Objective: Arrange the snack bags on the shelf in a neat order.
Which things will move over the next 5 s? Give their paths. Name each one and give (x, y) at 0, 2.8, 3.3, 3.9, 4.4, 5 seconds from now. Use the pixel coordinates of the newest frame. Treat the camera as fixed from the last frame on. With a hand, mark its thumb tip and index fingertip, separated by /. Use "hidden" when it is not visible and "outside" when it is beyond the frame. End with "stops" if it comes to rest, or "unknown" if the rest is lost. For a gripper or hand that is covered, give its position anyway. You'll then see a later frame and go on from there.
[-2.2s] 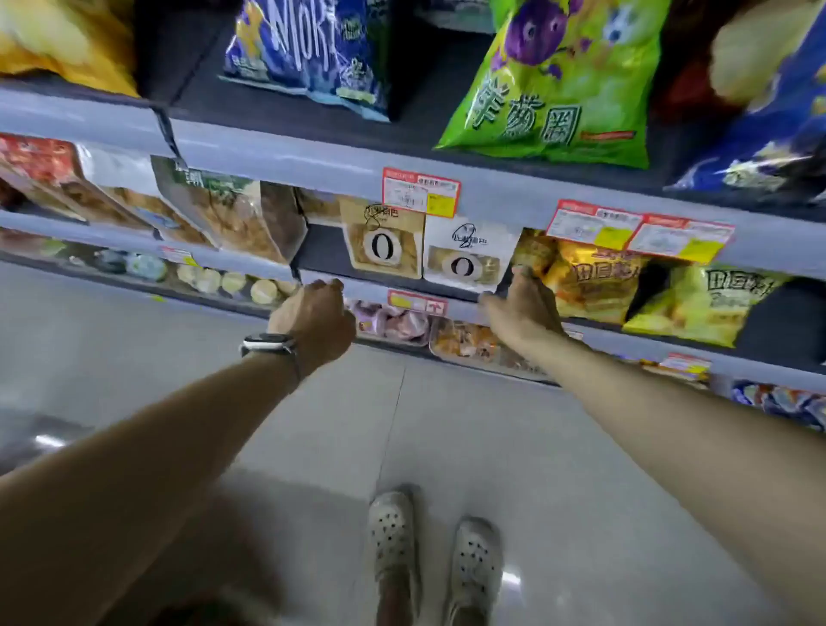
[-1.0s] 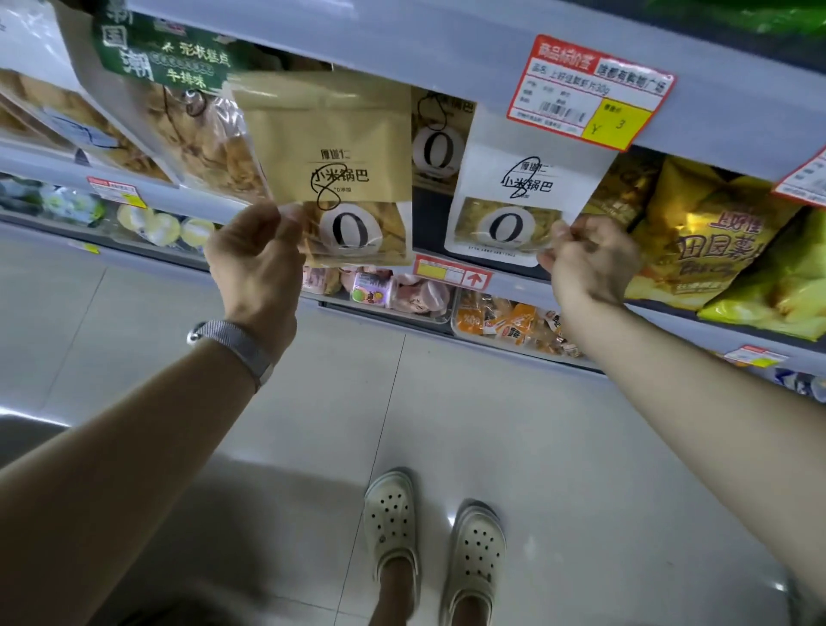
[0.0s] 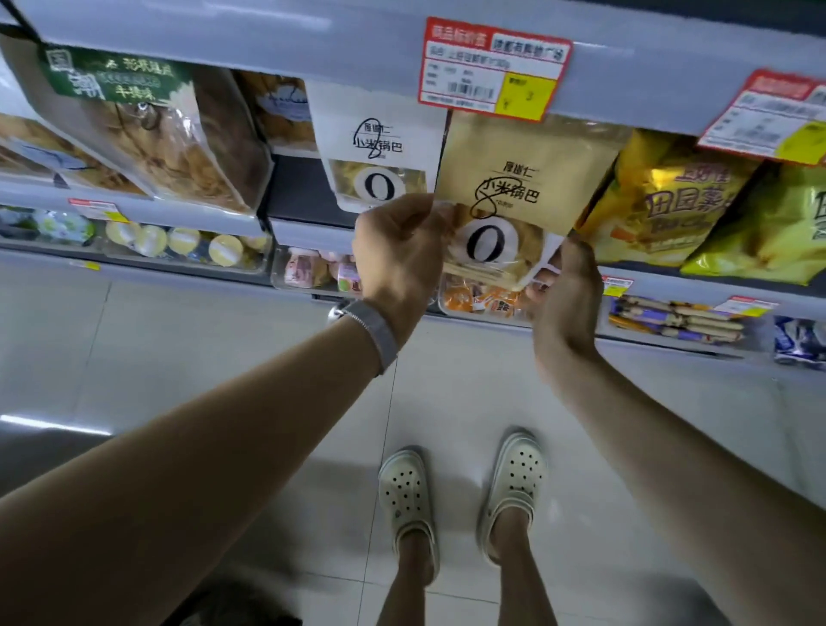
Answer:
tan millet crisp pouch: (514, 200) (470, 175) stops
golden yellow potato chip bag: (671, 204) (707, 204) (613, 275) (662, 274) outside (802, 223)
lime green potato chip bag: (772, 230) (822, 221) (734, 203) (679, 200) stops
left hand: (450, 212)/(452, 211) (788, 225)/(706, 168) (660, 309)/(583, 255) (702, 308)/(620, 247) outside/(793, 222) (821, 247)/(759, 186)
right hand: (571, 231)/(537, 231) (804, 252)/outside (707, 246)/(746, 205) (754, 246)/(720, 246) outside (821, 257)/outside

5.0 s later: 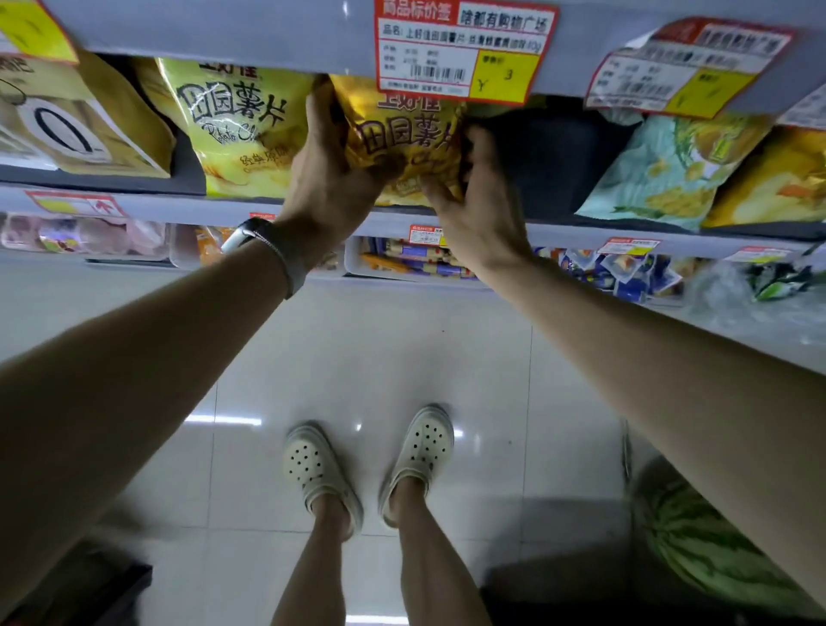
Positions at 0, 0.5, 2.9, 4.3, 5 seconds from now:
golden yellow potato chip bag: (403, 136) (403, 132) (409, 165) (409, 165) hidden
golden yellow potato chip bag: (772, 181) (772, 181) outside (756, 252) outside
pale teal corn snack bag: hidden hidden outside (820, 152) (782, 181)
left hand: (404, 162)/(347, 94) (366, 224)/(348, 166) outside/(823, 136) (772, 309)/(726, 245) outside
right hand: (420, 175)/(456, 130) (436, 182)/(456, 155) outside (820, 224)/outside outside

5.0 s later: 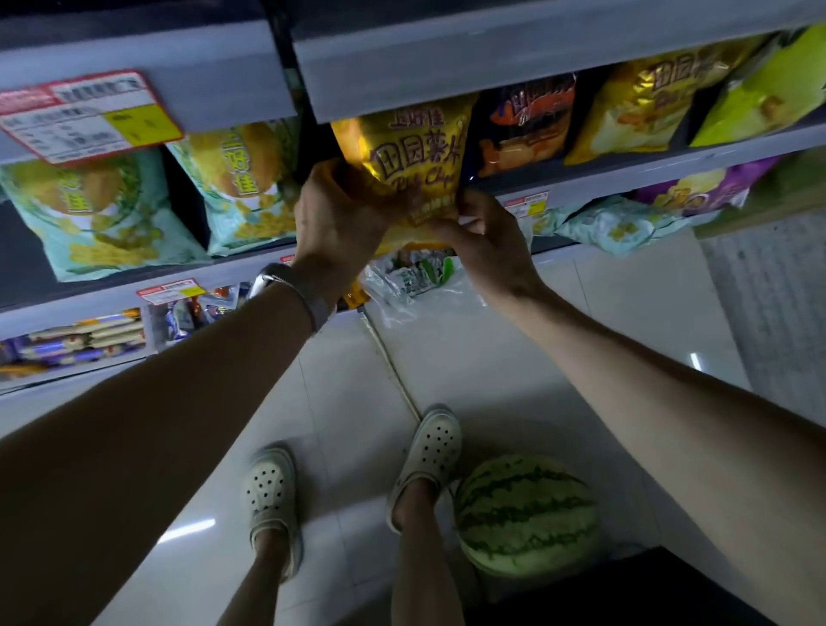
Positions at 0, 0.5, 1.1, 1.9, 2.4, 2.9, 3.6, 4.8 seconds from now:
golden yellow potato chip bag: (410, 165) (392, 153) (390, 162) (372, 167) stops
blue and orange chip bag: (524, 125) (524, 125) (524, 125) (524, 125) (528, 128) (542, 117) (485, 207) (629, 127)
golden yellow potato chip bag: (639, 106) (639, 106) (639, 106) (639, 106) (639, 106) (637, 102) (537, 120) (478, 128)
left hand: (423, 192)/(375, 188) (419, 158)/(365, 136) (404, 210)/(371, 188) (454, 237)/(425, 201) (537, 165)/(487, 133) (569, 113)/(506, 108) (507, 245)/(453, 220) (664, 161)/(604, 148)
right hand: (423, 219)/(433, 205) (413, 206)/(430, 142) (396, 212)/(432, 156) (505, 202)/(507, 186) (637, 146)/(691, 113) (620, 110)/(667, 86) (530, 160)/(570, 117) (699, 168)/(678, 163)

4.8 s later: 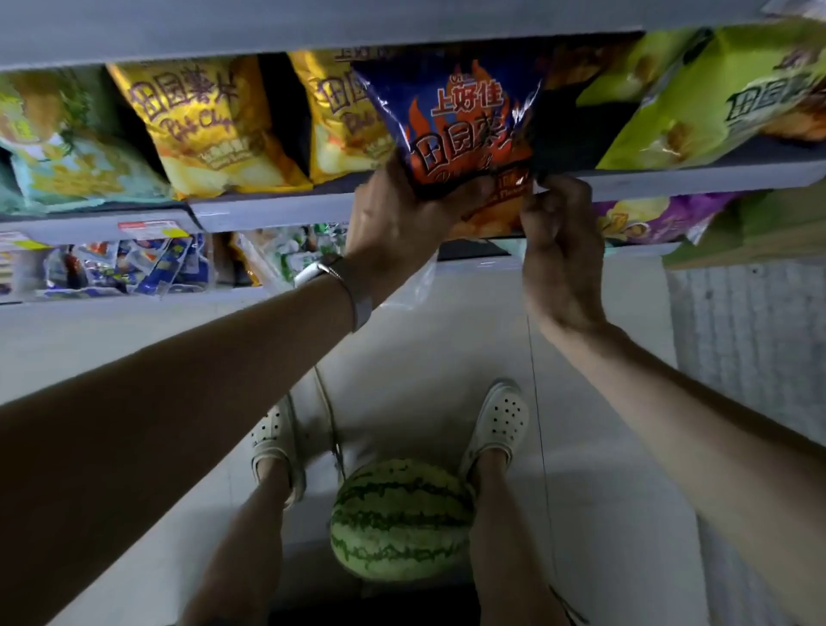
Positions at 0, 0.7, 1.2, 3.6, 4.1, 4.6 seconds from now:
blue and orange chip bag: (458, 136) (528, 101) (530, 110) stops
lime green potato chip bag: (723, 101) (723, 101) (723, 101) hidden (544, 220) (657, 218)
blue and orange chip bag: (800, 119) (800, 119) (800, 119) hidden (676, 98) (660, 109)
left hand: (487, 182)/(448, 156) (556, 126)/(502, 101) (493, 210)/(473, 170) unknown
right hand: (529, 196)/(532, 186) (559, 155)/(567, 133) (578, 182)/(596, 155) unknown

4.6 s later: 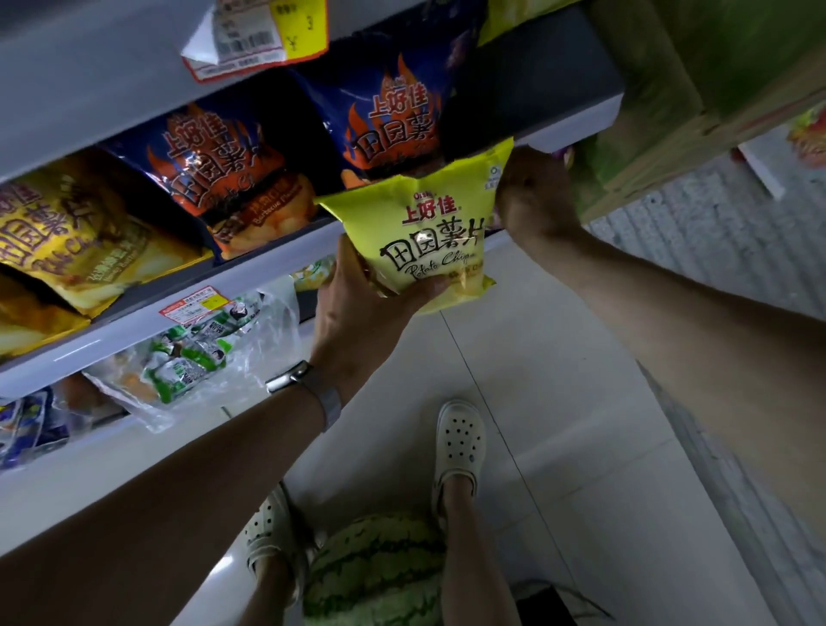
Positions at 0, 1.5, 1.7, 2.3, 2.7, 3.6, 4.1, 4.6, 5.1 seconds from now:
lime green potato chip bag: (426, 232) (582, 16) (580, 24) (576, 57) stops
blue and orange chip bag: (391, 110) (391, 110) (391, 110) (397, 124) (402, 137) stops
left hand: (443, 278)/(382, 238) (585, 105)/(546, 79) (552, 188)/(513, 159) (413, 194)/(372, 164) (438, 230)/(393, 196) unknown
right hand: (493, 176)/(479, 193) (613, 52)/(624, 34) (598, 77)/(619, 59) (419, 166)/(435, 145) (458, 172)/(459, 148) unknown

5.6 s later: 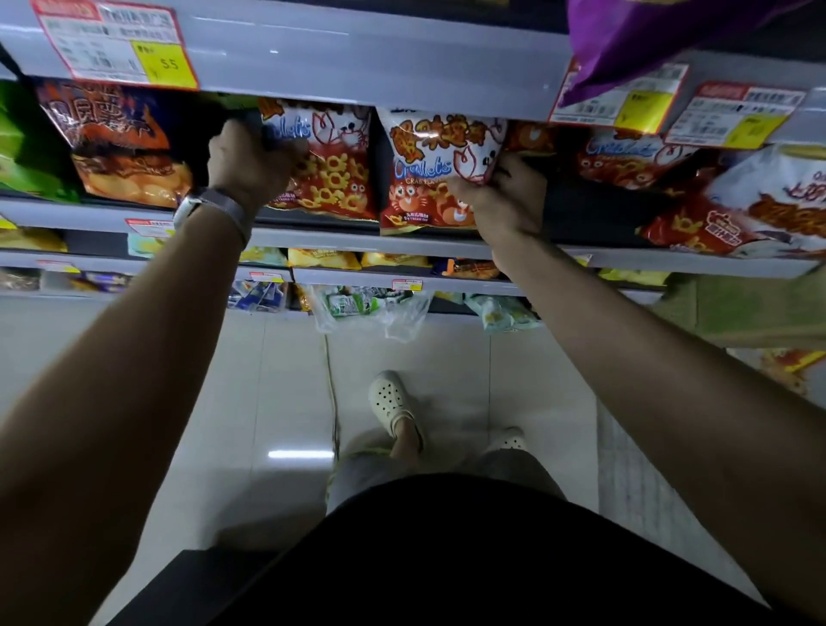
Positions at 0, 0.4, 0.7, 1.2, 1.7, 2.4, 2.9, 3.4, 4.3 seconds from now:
red and white crab snack bag: (319, 159) (393, 163) (467, 169) (509, 183) (519, 189) (521, 180) (518, 177) (542, 175) (371, 200)
red and white crab snack bag: (439, 168) (560, 181) (630, 191) (622, 202) (627, 201) (629, 205) (640, 203) stops
left hand: (312, 138)/(279, 145) (376, 154)/(355, 153) (447, 180)/(418, 170) (472, 193)/(455, 182) (484, 217)/(463, 192) (455, 194)/(462, 188) (462, 194)/(463, 191) (462, 200)/(470, 185) (71, 372)/(89, 346)
right hand: (449, 187)/(467, 166) (563, 206)/(593, 187) (620, 220)/(655, 198) (631, 216)/(653, 200) (649, 230)/(651, 226) (634, 254)/(667, 241) (557, 258)/(588, 238) (526, 258)/(551, 225) (108, 357)/(143, 328)

